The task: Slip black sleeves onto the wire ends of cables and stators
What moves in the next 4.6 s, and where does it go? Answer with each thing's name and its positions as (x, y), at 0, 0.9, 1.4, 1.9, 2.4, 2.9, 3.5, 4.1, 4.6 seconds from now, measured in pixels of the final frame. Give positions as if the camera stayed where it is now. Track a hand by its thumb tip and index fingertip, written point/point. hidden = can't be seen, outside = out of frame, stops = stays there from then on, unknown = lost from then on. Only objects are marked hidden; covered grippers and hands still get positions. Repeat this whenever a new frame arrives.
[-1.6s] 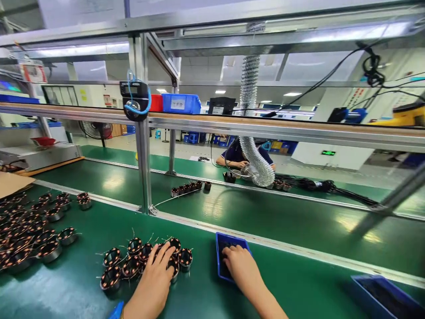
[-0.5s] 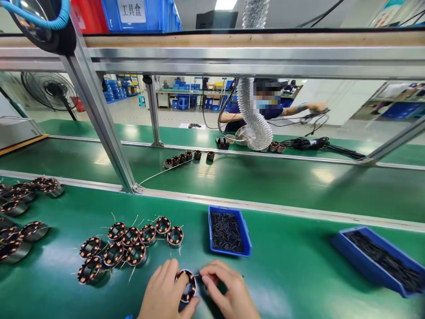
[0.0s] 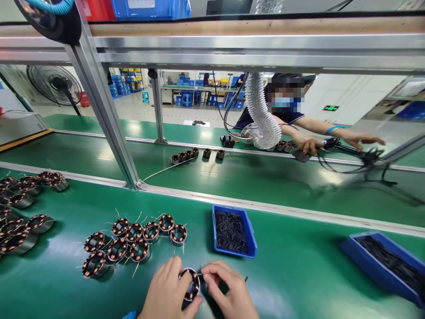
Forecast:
copper-wound ring stator: (189, 285) (188, 286) (185, 282) outside stops
copper-wound ring stator: (179, 235) (179, 235) (179, 235) (179, 235) (189, 274) (191, 278) (192, 279) (187, 277) (177, 304)
left hand: (191, 292)/(188, 285) (189, 292)/(188, 286) (185, 292)/(185, 285) (189, 290)/(184, 269) (185, 287)/(192, 288) (187, 291)/(193, 295) (189, 291)/(193, 296) (184, 290)/(190, 293) (169, 240)/(171, 237)
right hand: (205, 272)/(201, 278) (206, 279)/(198, 274) (210, 286)/(198, 268) (215, 286)/(204, 279) (214, 274)/(207, 266) (209, 272)/(206, 272) (210, 273)/(207, 275) (209, 297)/(192, 281) (240, 278)/(243, 289)

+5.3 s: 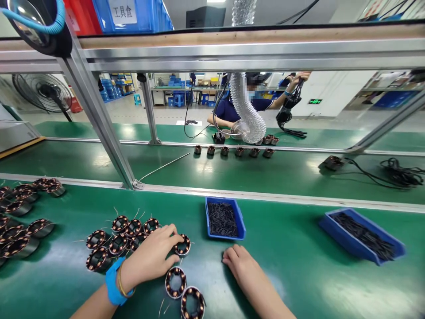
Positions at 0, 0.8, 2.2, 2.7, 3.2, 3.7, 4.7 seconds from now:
copper-wound ring stator: (181, 245) (181, 244) (181, 248) (181, 248) (203, 265) (205, 271) (205, 271)
copper-wound ring stator: (151, 227) (151, 227) (151, 227) (151, 227) (151, 227) (170, 239) (172, 247)
left hand: (175, 255)/(184, 245) (179, 251)/(185, 250) (180, 254)/(182, 257) (179, 253)/(182, 259) (194, 256)/(197, 257) (158, 242)/(168, 246) (172, 252)/(179, 245)
right hand: (226, 258)/(224, 263) (240, 279)/(244, 290) (191, 239)/(192, 241) (193, 254)/(185, 247) (224, 219)/(219, 214) (220, 215)/(221, 220) (183, 238)/(185, 240)

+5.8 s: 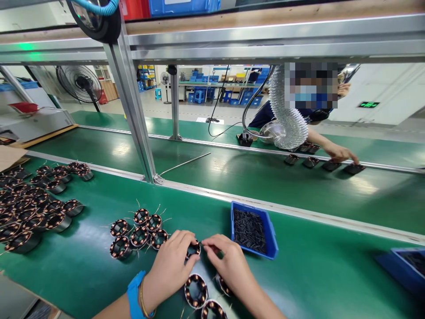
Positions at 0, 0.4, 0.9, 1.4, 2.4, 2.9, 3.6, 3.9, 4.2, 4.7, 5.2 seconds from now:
copper-wound ring stator: (193, 251) (191, 250) (213, 254) stops
copper-wound ring stator: (159, 239) (159, 239) (158, 239) (183, 246) (188, 247) (189, 247) (192, 259) stops
copper-wound ring stator: (154, 223) (154, 223) (154, 223) (154, 223) (154, 223) (154, 223) (154, 223) (157, 224) (182, 235) (195, 232) (196, 232)
left hand: (193, 255)/(197, 247) (193, 254)/(197, 247) (159, 250)/(161, 247) (182, 259)/(191, 248) (180, 257)/(193, 256) (181, 256)/(193, 253) (173, 264)/(189, 249) (158, 231)/(161, 230) (167, 237)/(181, 234) (182, 233)/(196, 237) (184, 233)/(197, 236)
right hand: (206, 248)/(198, 249) (211, 242)/(204, 243) (225, 237)/(218, 242) (219, 242)/(214, 247) (199, 227)/(195, 234) (196, 236)/(191, 241) (247, 218)/(244, 217) (250, 217)/(248, 222) (251, 219)/(250, 225) (207, 215)/(203, 216) (207, 218)/(203, 220)

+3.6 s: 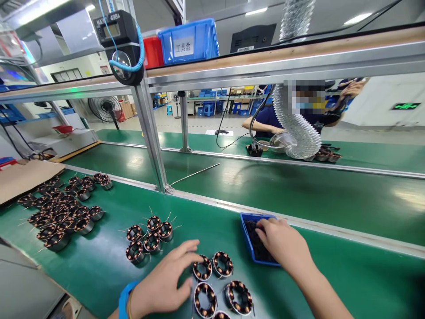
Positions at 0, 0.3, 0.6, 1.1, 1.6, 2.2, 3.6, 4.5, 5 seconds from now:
copper-wound ring stator: (165, 231) (168, 231) (192, 242) (205, 240) (205, 239) (205, 240) (207, 240) hidden hidden
left hand: (183, 269)/(198, 256) (169, 237)/(172, 236) (178, 243)/(191, 241) (192, 240)/(206, 244) (194, 240)/(207, 244) (193, 241)/(207, 244) (201, 257)/(224, 253) (196, 193)/(207, 196) unknown
right hand: (258, 229)/(256, 227) (261, 228)/(260, 233) (262, 230)/(262, 236) (215, 224)/(212, 225) (216, 227)/(212, 228) (217, 226)/(213, 228) (248, 228)/(235, 221) (297, 213)/(283, 212) (299, 217)/(291, 220)

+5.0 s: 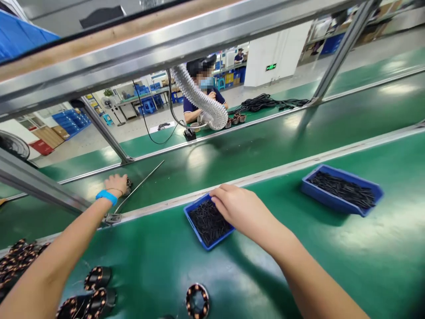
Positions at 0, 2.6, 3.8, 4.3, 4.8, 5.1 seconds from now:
copper-wound ring stator: (90, 289) (90, 289) hidden (91, 297) (94, 290) (116, 271)
copper-wound ring stator: (93, 316) (93, 316) hidden outside (99, 315) (121, 296)
copper-wound ring stator: outside outside hidden outside outside (114, 316)
right hand: (215, 198)/(214, 202) (214, 218)/(208, 224) unknown

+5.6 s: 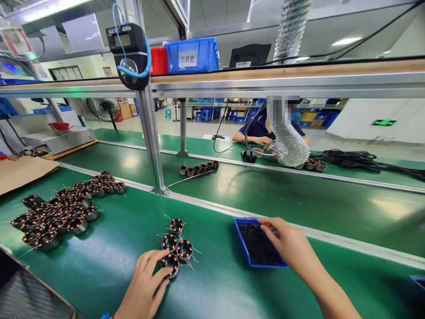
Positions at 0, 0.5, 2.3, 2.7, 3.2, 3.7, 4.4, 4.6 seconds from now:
copper-wound ring stator: (184, 251) (184, 251) (185, 249) (202, 262) (203, 266) stops
copper-wound ring stator: (169, 266) (207, 316) (208, 313) stops
left hand: (162, 280)/(174, 274) outside/(215, 307) (185, 261)/(190, 256) (192, 266)/(207, 269) (203, 272)/(211, 276) stops
right hand: (264, 226)/(257, 225) (244, 277)/(237, 277) unknown

